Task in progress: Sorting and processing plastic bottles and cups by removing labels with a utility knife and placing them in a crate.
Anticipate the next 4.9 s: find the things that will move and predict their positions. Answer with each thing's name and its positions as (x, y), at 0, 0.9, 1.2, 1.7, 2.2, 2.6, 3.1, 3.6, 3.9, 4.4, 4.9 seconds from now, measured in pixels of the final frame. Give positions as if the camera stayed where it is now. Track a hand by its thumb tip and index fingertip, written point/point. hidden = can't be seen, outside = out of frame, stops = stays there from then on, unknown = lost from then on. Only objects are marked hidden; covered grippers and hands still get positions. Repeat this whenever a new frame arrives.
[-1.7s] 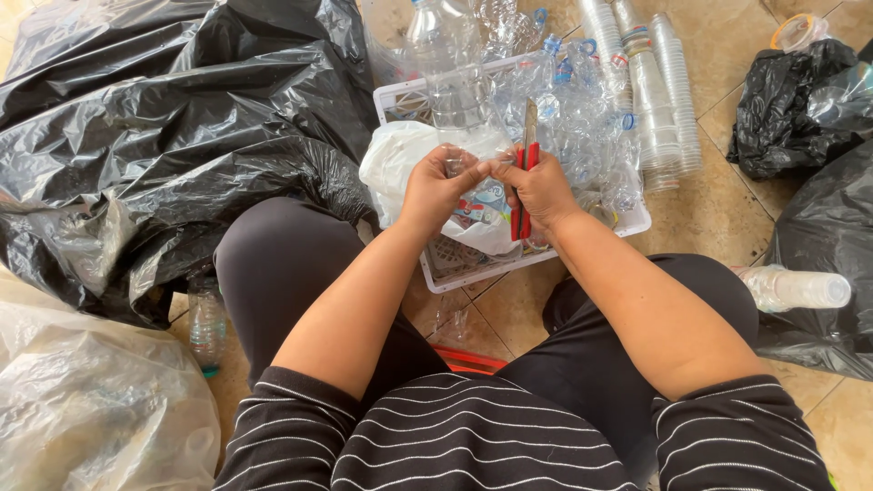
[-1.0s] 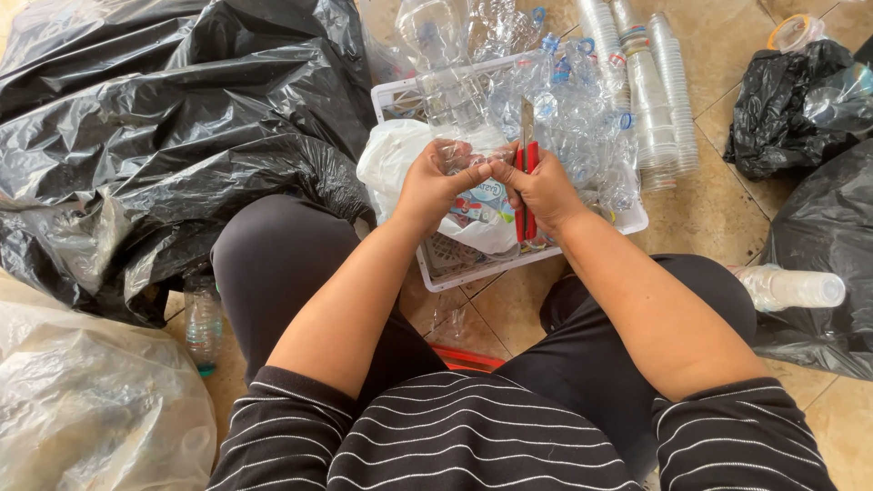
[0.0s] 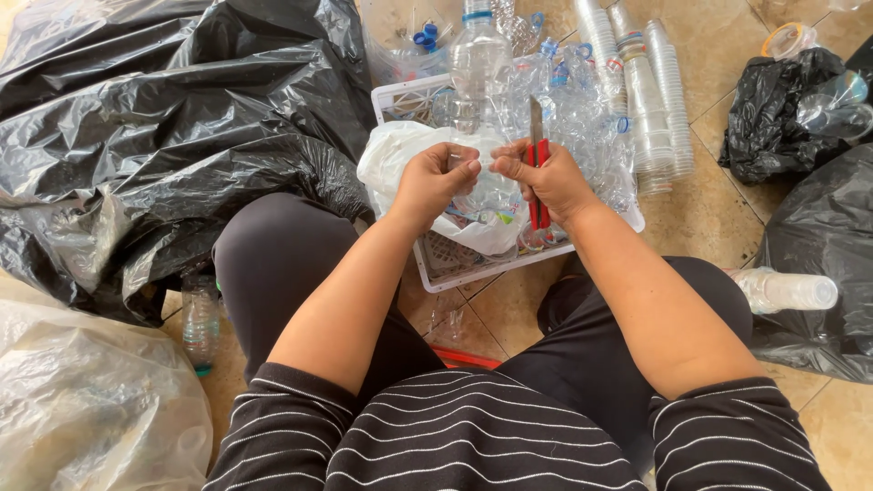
clear bottle with blue neck ring: (480, 98) (485, 141) (487, 148) (486, 172) (484, 195) (489, 203) (489, 218) (481, 221) (492, 228) (487, 213) (493, 192)
left hand: (477, 163)/(473, 158) (479, 160)/(474, 156) (486, 169)/(483, 168) (485, 166)/(481, 162) (480, 163)/(473, 149) (481, 152)/(464, 130) (480, 162)/(463, 155) (486, 159)/(468, 151) (486, 164)/(470, 163) (473, 161)/(463, 149) (477, 161)/(470, 159)

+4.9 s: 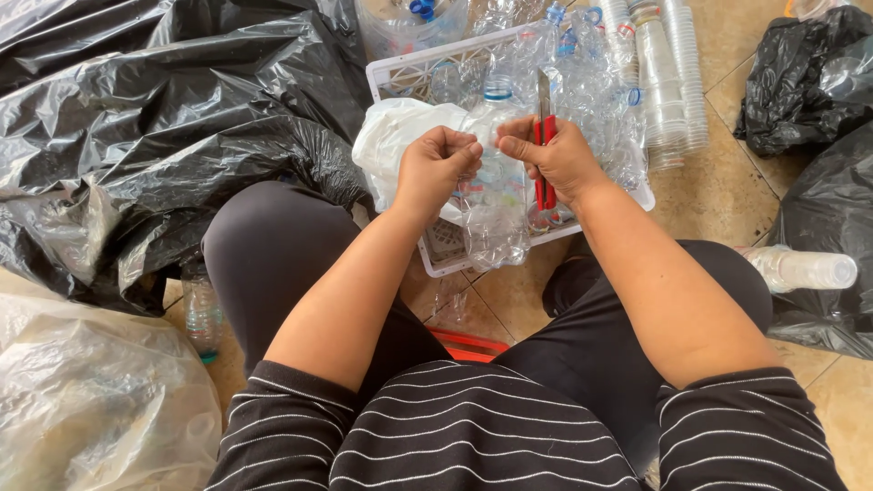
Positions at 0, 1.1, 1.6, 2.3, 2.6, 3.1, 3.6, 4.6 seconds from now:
red utility knife: (544, 140) (539, 145) (533, 162) (525, 183) (550, 159) (529, 83) (563, 128) (559, 141)
clear bottle with blue neck ring: (495, 177) (487, 143) (486, 141) (482, 103) (507, 99) (498, 95) hidden hidden
clear bottle with teal cap: (203, 314) (203, 314) (203, 314) (203, 314) (203, 314) (203, 314) (203, 314) (228, 302)
left hand: (478, 144)/(470, 143) (473, 149)/(470, 148) (464, 142)/(457, 134) (457, 159)/(464, 155) (466, 146)/(438, 137) (475, 136)/(455, 121) (403, 95)/(392, 47) (224, 265)/(218, 265)
right hand: (498, 144)/(508, 134) (501, 145)/(510, 149) (499, 158)/(507, 158) (492, 171)/(499, 173) (520, 137)/(524, 137) (502, 54)/(512, 58) (534, 117)/(542, 110) (530, 136)/(526, 137)

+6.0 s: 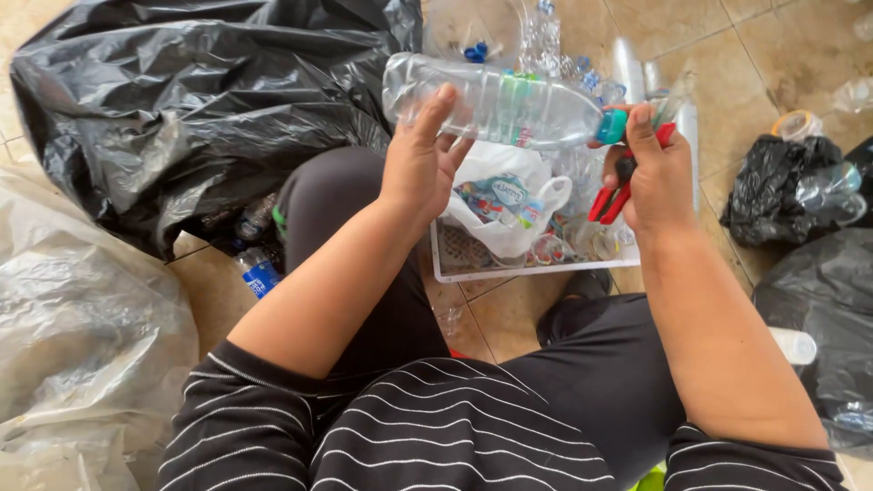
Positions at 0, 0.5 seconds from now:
red utility knife: (638, 157) (651, 177)
clear bottle with teal cap: (502, 106) (542, 168)
left hand: (444, 101)/(438, 91) (524, 198)/(538, 137)
right hand: (646, 110)/(614, 115) (629, 152)/(625, 167)

